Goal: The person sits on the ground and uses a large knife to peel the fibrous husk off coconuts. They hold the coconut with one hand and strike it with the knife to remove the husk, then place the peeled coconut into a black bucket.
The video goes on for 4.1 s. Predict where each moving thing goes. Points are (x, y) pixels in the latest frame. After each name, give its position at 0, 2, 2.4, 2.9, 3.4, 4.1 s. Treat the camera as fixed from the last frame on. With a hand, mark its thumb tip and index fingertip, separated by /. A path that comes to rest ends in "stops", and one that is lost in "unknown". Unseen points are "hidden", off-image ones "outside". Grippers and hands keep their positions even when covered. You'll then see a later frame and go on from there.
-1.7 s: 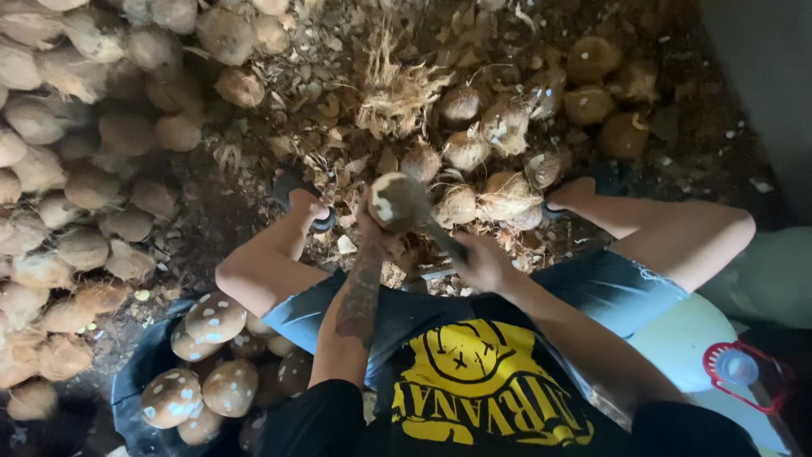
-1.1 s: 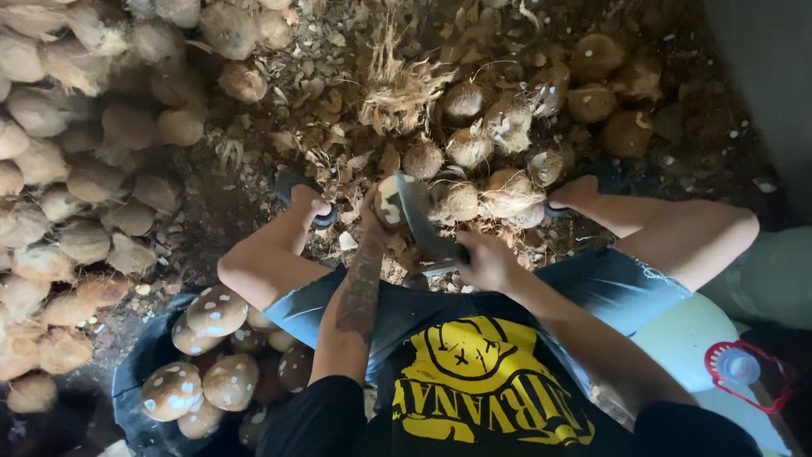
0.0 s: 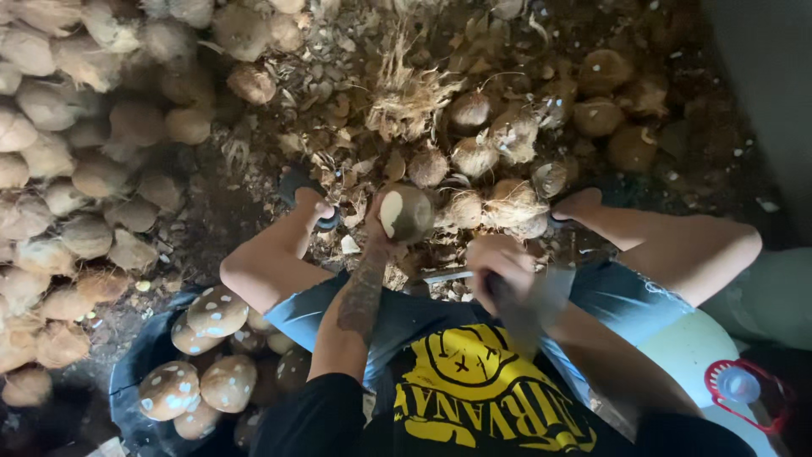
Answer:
large curved knife: (533, 305) (461, 232) (554, 271) (533, 215) (482, 217) (511, 266)
left hand: (380, 188)/(405, 191) (365, 185)/(388, 178) (380, 191)/(397, 193) (375, 191)/(389, 188) (372, 190)/(389, 191) (377, 194)/(400, 190)
right hand: (466, 272)/(470, 276) (464, 271)/(476, 279) (471, 263)/(469, 252) (471, 261)/(473, 260) (466, 265)/(477, 275) (474, 271)/(473, 283)

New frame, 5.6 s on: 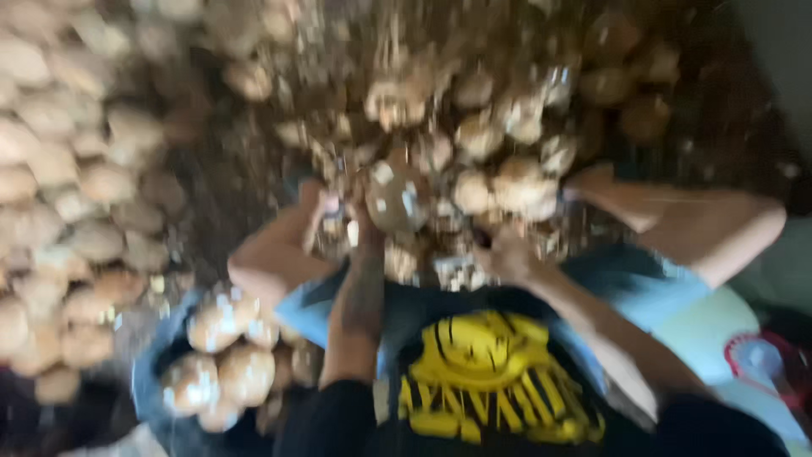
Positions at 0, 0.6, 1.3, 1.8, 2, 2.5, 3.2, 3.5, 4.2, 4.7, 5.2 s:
large curved knife: (467, 218) (468, 192) (495, 201) (456, 198) (444, 231) (440, 212) (460, 214) (454, 221) (464, 210) (462, 212) (468, 206)
left hand: (374, 187)/(388, 178) (364, 180)/(367, 175) (374, 184)/(397, 188) (374, 183)/(400, 186) (380, 181)/(402, 185) (369, 183)/(396, 183) (365, 182)/(393, 179) (369, 184)/(393, 187) (357, 180)/(383, 174) (368, 189)/(397, 186) (362, 192)/(394, 183)
right hand: (472, 269)/(477, 269) (479, 267)/(481, 269) (473, 268)/(466, 260) (466, 256)/(467, 238) (472, 268)/(470, 268) (458, 258)/(458, 242) (474, 262)/(478, 264) (460, 281)/(460, 245) (466, 255)/(468, 252) (469, 261)/(473, 251) (468, 250)/(471, 252)

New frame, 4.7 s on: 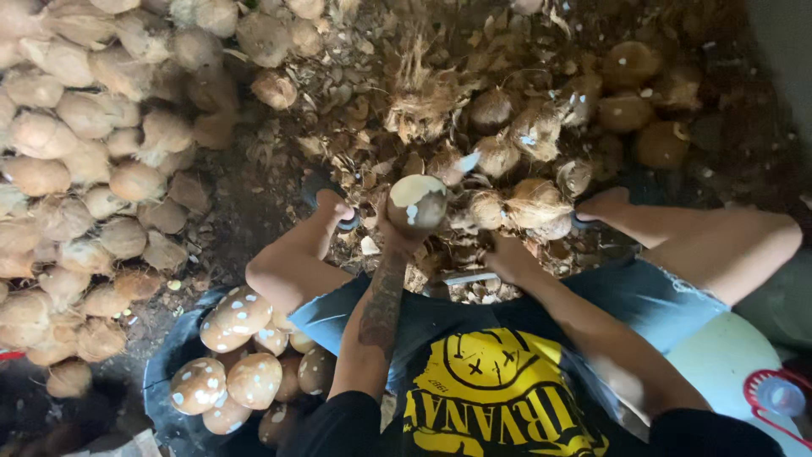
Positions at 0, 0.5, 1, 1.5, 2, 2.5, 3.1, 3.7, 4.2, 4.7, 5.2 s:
large curved knife: (478, 222) (485, 216) (479, 197) (486, 220) (486, 224) (484, 224) (487, 209) (467, 188) (470, 194) (477, 225) (464, 205)
left hand: (385, 198)/(414, 195) (380, 200)/(411, 193) (373, 192)/(402, 187) (402, 184)/(430, 191) (393, 192)/(417, 190) (390, 180)/(416, 186) (381, 180)/(404, 184) (383, 170)/(411, 190) (368, 181)/(399, 193) (376, 191)/(406, 191) (376, 194)/(404, 194)
right hand: (484, 271)/(488, 261) (484, 260)/(487, 262) (485, 253)/(488, 251) (494, 262)/(491, 267) (491, 260)/(496, 272) (494, 265)/(493, 252) (496, 257)/(497, 258) (487, 267)/(488, 252) stops

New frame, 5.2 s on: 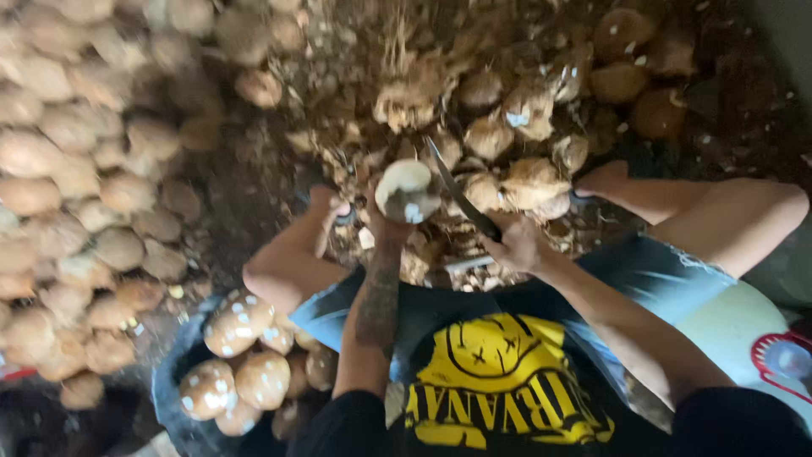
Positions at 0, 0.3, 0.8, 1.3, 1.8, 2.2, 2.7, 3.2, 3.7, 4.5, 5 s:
large curved knife: (458, 194) (458, 214) (464, 213) (486, 208) (484, 219) (475, 217) (483, 146) (489, 120) (493, 129) stops
smooth coconut with white patches: (407, 192) (411, 197) (417, 196) (418, 205) (411, 206) (407, 200) (405, 200) (394, 204) (399, 197) (245, 265) (208, 394)
left hand: (369, 191)/(398, 188) (377, 186)/(404, 187) (376, 182)/(400, 183) (386, 190)/(404, 186) (374, 186)/(393, 191) (372, 190)/(391, 186) (374, 192)/(389, 188) (362, 198)/(376, 192) (372, 187)/(387, 187) (207, 285)/(214, 260) (195, 421)/(197, 403)
right hand: (483, 257)/(485, 245) (479, 259)/(478, 247) (484, 257)/(487, 253) (497, 252)/(493, 248) (492, 255)/(500, 260) (487, 254)/(488, 252) (482, 194)/(499, 178) (486, 159)/(505, 144) (465, 166)/(477, 148) (289, 276)/(246, 223) (234, 410)/(171, 384)

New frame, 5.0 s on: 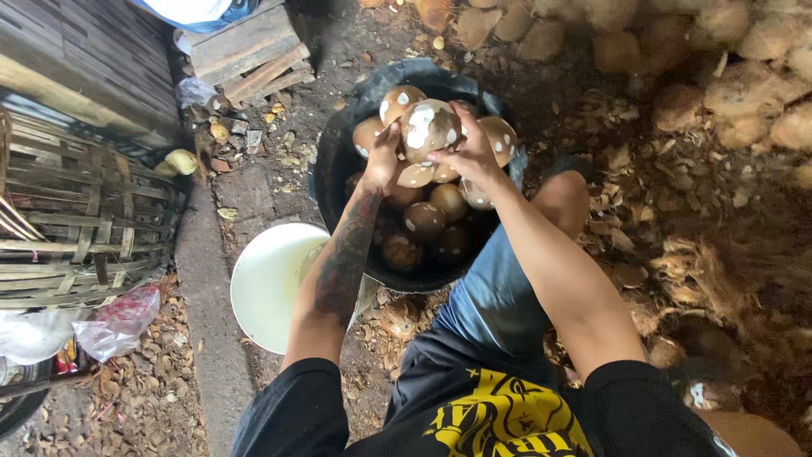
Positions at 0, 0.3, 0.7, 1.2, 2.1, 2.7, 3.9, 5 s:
large curved knife: (683, 374) (683, 374) (683, 374) (683, 374) (683, 374) (697, 390) (691, 442) (679, 361)
brown fibrous coconut: hidden hidden hidden hidden (611, 291) (602, 294) (619, 309) (627, 297)
left hand: (402, 120)/(407, 113) (433, 135)/(427, 103) (439, 134)/(429, 108) (632, 180)/(643, 164) (624, 287)/(588, 267) (627, 277)/(592, 264) (647, 287)/(609, 295) (624, 258)/(625, 286)
right hand: (419, 160)/(445, 95) (441, 157)/(464, 104) (465, 154)/(485, 105) (665, 249)/(714, 233) (634, 379)/(644, 393) (647, 384)/(645, 383) (653, 393)/(635, 398) (631, 361)/(649, 378)

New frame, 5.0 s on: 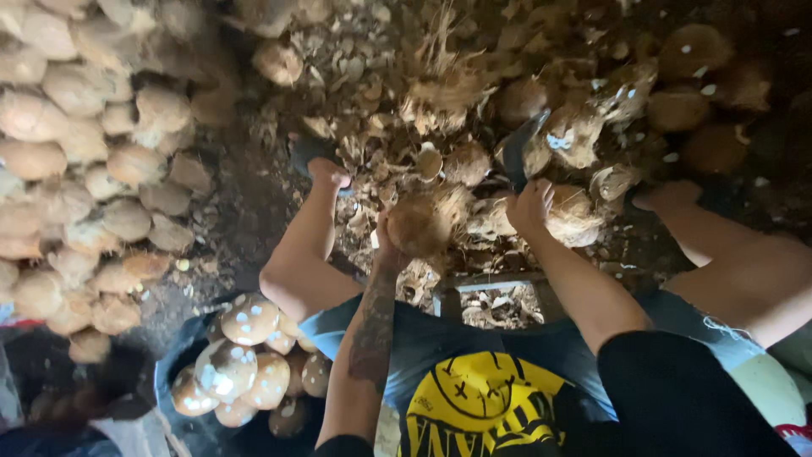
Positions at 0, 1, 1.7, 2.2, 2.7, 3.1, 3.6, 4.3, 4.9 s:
large curved knife: (515, 152) (505, 165) (505, 165) (505, 165) (505, 165) (521, 190) (472, 277) (500, 262) (487, 270)
brown fibrous coconut: (420, 225) (443, 240) (429, 227) (432, 223) (430, 234) (421, 217) (422, 216) (420, 224) (431, 212)
tuft of coconut husk fibre: (453, 203) (458, 228) (499, 65) (446, 71) (461, 85) (461, 85) (461, 85) (461, 85) hidden
left hand: (387, 207)/(418, 207) (420, 208)/(446, 199) (401, 208)/(432, 203) (405, 208)/(434, 204) (403, 200)/(425, 200) (395, 200)/(414, 195) (393, 201)/(415, 198) (386, 203)/(411, 197) (398, 200)/(418, 197)
right hand: (506, 198)/(527, 182) (467, 177)/(475, 226) (499, 50)/(508, 42) (445, 65)/(476, 45) (506, 199)/(529, 172) (512, 231)/(523, 217) (489, 293)/(488, 295) (500, 291)/(500, 295) (492, 308)/(491, 310)

